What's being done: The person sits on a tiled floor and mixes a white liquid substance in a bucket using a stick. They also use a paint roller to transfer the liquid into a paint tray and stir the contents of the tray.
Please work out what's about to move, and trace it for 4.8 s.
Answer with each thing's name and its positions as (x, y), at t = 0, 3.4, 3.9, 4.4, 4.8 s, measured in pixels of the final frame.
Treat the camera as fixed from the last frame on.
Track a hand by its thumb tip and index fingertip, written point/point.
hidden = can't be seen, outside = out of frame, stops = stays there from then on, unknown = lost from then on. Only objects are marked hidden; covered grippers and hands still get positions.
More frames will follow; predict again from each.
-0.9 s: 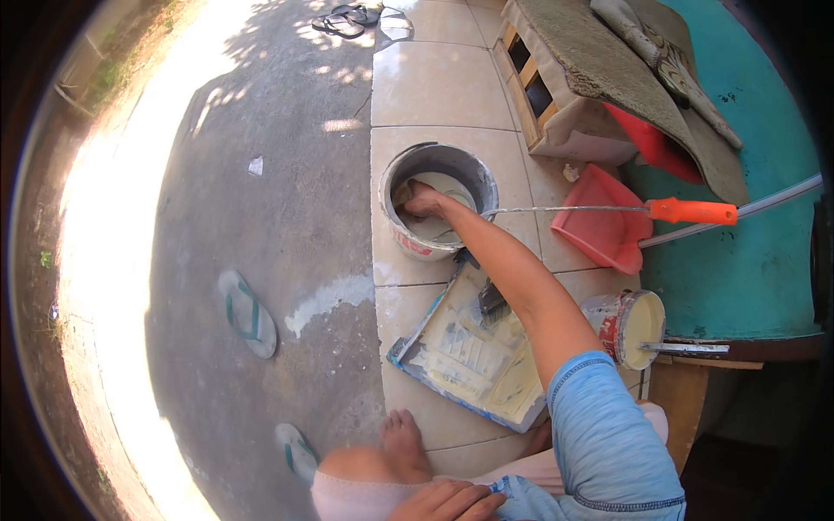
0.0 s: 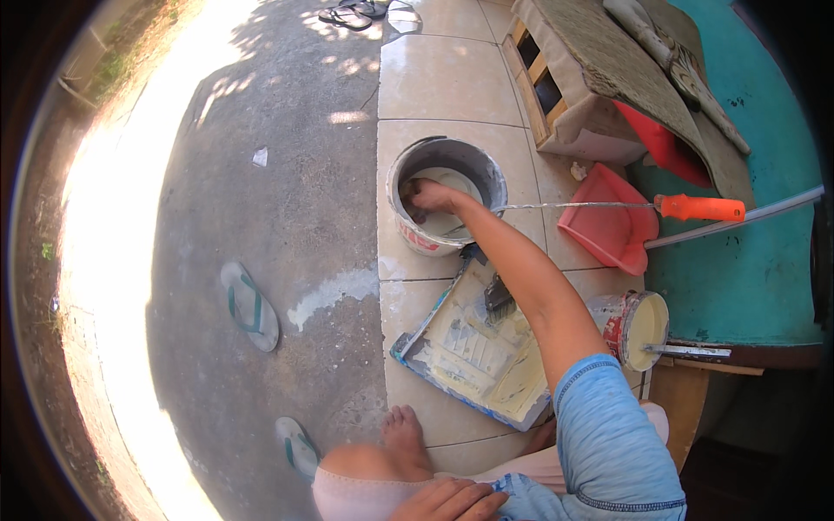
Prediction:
right hand: (413, 199)/(402, 193) (389, 209)/(402, 188) (397, 203)/(405, 190) (405, 203)/(404, 197) (414, 201)/(412, 186)

